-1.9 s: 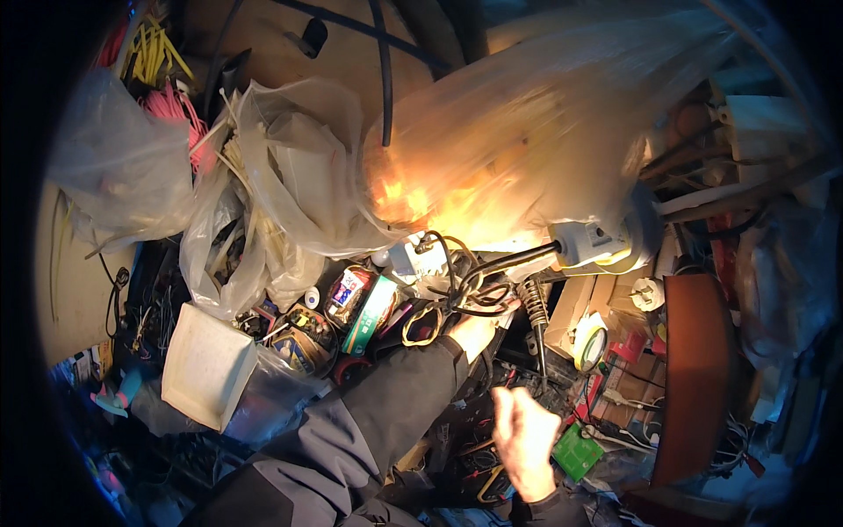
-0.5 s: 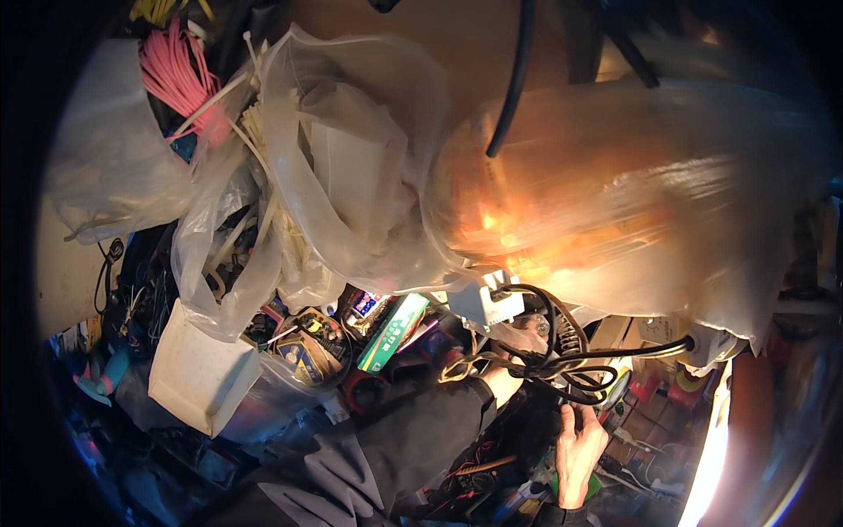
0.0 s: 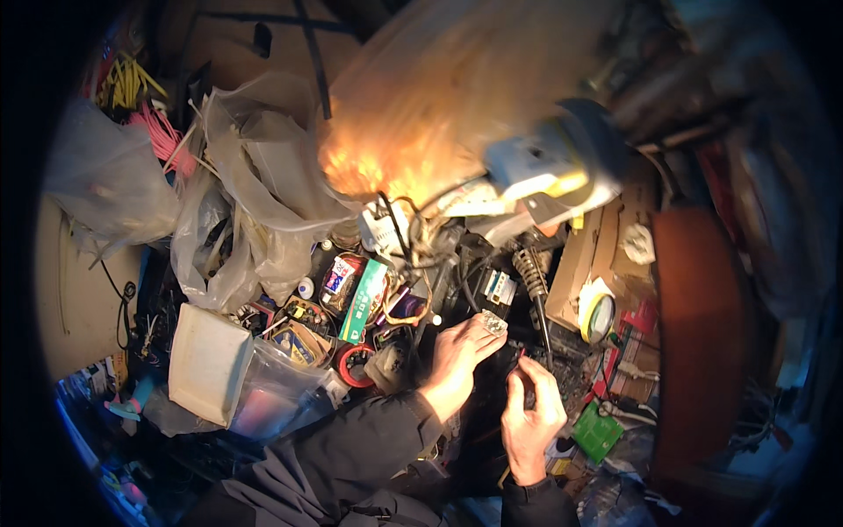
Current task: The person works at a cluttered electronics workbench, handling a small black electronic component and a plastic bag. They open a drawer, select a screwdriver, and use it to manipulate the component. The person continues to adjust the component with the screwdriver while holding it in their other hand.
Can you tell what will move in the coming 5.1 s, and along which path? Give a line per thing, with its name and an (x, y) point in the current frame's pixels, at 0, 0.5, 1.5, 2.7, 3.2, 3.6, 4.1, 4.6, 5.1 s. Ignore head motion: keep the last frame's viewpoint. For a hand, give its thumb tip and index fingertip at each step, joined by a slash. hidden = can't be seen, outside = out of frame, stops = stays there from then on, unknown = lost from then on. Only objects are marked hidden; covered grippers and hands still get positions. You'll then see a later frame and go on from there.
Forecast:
white tube in clear packet: (493, 323) (466, 391) hidden (461, 438) (454, 444) stops
clear plastic bag with small part: hidden hidden (364, 431) (364, 431) (364, 431) (359, 425) (368, 449) (364, 458) (359, 452)
left hand: (478, 314)/(494, 320) (446, 375)/(459, 379) (392, 441)/(412, 445) (352, 486)/(355, 483) (350, 494)/(352, 487) (370, 470)/(355, 449) (355, 473)/(352, 471) (347, 484)/(348, 481) (341, 492)/(347, 490)
right hand: (516, 376)/(524, 361) (463, 396)/(472, 379) (504, 302)/(514, 300) (453, 443)/(457, 458) (400, 457)/(411, 443) (374, 444)/(383, 432) (385, 467)/(395, 457) (382, 470)/(384, 458) (373, 452)/(386, 443)

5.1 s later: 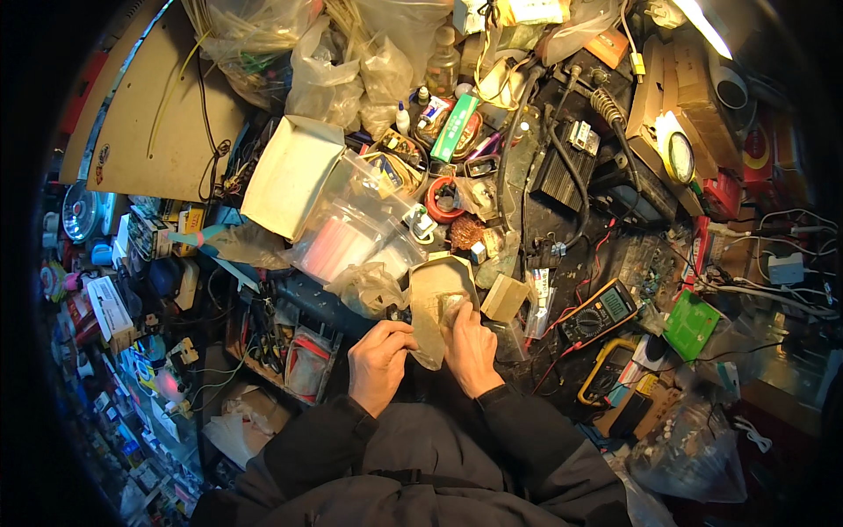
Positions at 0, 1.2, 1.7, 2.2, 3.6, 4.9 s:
clear plastic bag with small part: (432, 323) (435, 311) (433, 308) stops
left hand: (400, 347)/(408, 343) (414, 330)/(428, 319) (411, 329)/(422, 317) (410, 326)/(422, 315) (407, 330)/(419, 318) (413, 327)/(413, 309)
right hand: (447, 328)/(464, 315) (479, 321)/(472, 314) (498, 286)/(519, 269) (504, 312)/(517, 286) (528, 297)/(538, 298) (506, 283)/(521, 277)

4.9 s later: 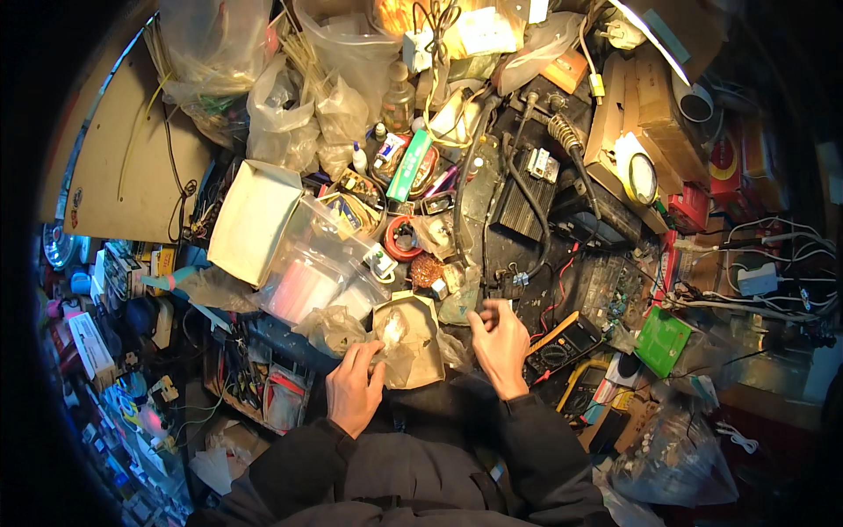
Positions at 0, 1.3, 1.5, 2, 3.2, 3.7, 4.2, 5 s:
dusty flat zip bag: (468, 257) (468, 257) (469, 250) (471, 238) (486, 314) (467, 334) (486, 330) (537, 280)
left hand: (380, 365)/(378, 348) (381, 369)/(386, 348) (383, 370)/(387, 345) (447, 315)/(457, 292) (397, 354)/(409, 348) (431, 328)/(442, 307) (440, 321)/(445, 308) (446, 319)/(448, 306)
right hand: (470, 316)/(484, 308) (411, 367)/(402, 348) (469, 286)/(468, 277) (485, 244)/(489, 244) (522, 314)/(523, 309) (485, 340)/(497, 323) (497, 341)/(501, 334) (557, 292)/(570, 273)

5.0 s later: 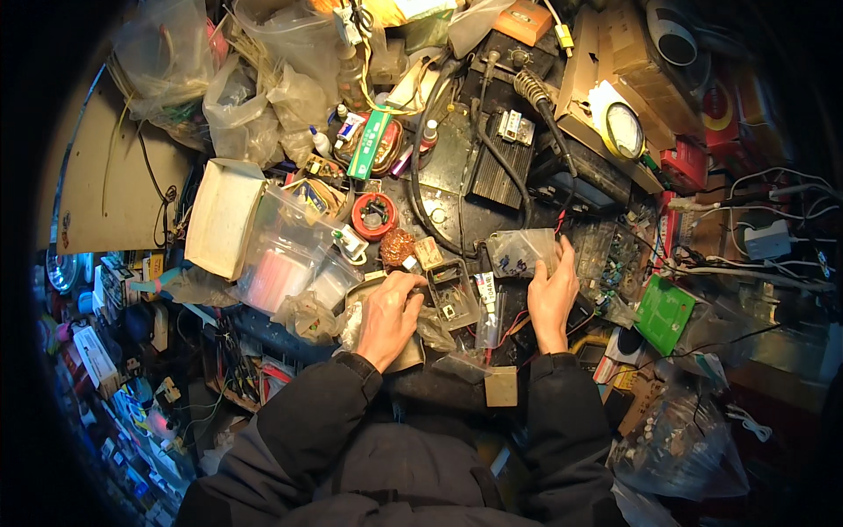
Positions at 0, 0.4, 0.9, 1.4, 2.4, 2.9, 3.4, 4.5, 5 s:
left hand: (419, 298)/(421, 285) (414, 332)/(420, 320) (308, 400)/(313, 402) (284, 406)/(283, 403) (300, 376)/(298, 367) (293, 379)/(292, 370) (271, 370)/(270, 364) (263, 388)/(264, 380) (283, 363)/(280, 351)
right hand: (543, 263)/(556, 241) (528, 322)/(538, 340) (478, 342)/(497, 363) (431, 351)/(458, 366) (380, 334)/(413, 352) (368, 343)/(391, 362) (387, 404)/(411, 418) (464, 387)/(479, 404) (415, 388)/(443, 397)

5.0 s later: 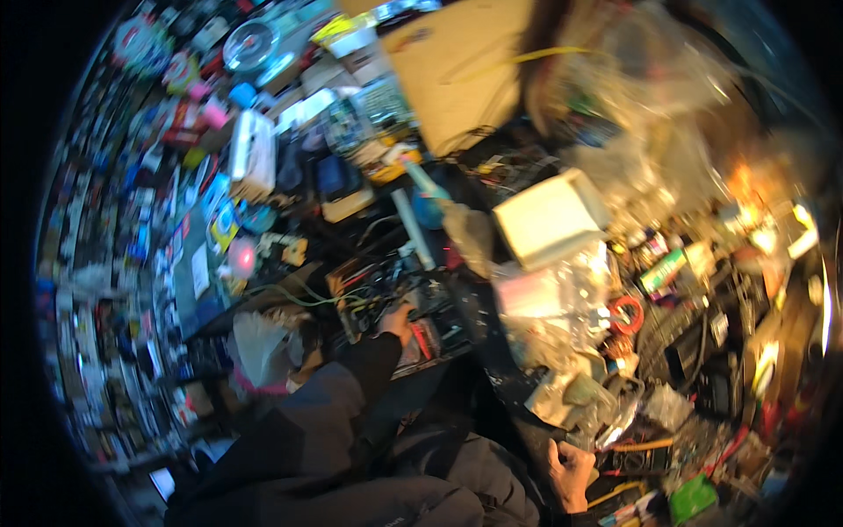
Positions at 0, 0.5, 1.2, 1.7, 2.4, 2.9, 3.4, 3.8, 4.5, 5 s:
left hand: (406, 322)/(411, 311) (407, 304)/(393, 285) (398, 307)/(389, 280) (396, 338)/(392, 311) (396, 330)/(399, 302) (399, 303)/(393, 291) (398, 294)/(396, 283) (393, 296)/(395, 284) (400, 287)/(398, 273) (393, 329)/(393, 310)
right hand: (551, 442)/(563, 461) (523, 400)/(540, 419) (521, 391)/(548, 410) (513, 389)/(539, 409) (518, 396)/(545, 411) (523, 398)/(548, 413) (525, 402)/(548, 415) (525, 398)/(549, 414) (524, 397)/(549, 414) (512, 390)/(534, 409)

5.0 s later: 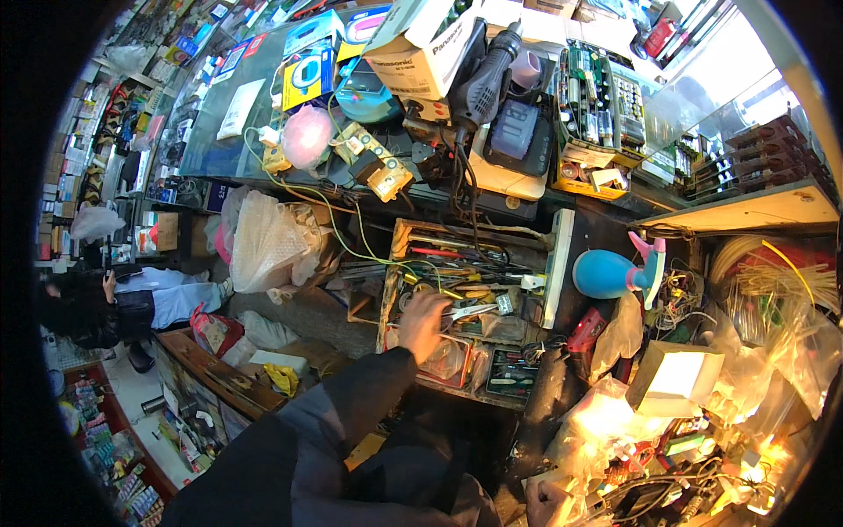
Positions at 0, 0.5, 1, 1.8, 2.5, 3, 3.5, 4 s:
dark-handled scissors: (454, 306) (464, 301) (467, 300) (436, 311) stops
left hand: (433, 320)/(447, 301) (436, 320)/(435, 298) (462, 328)/(455, 294) (411, 272)/(419, 259) (446, 259)/(433, 243) (429, 275)/(435, 269) (436, 273)/(431, 259) (431, 268)/(432, 262)
right hand: (532, 478)/(537, 499) (528, 477)/(532, 496) (524, 477)/(526, 495) (529, 477)/(528, 492) (529, 477)/(527, 491) (520, 485)/(520, 477) (520, 477)/(520, 490) (526, 487)/(524, 473)

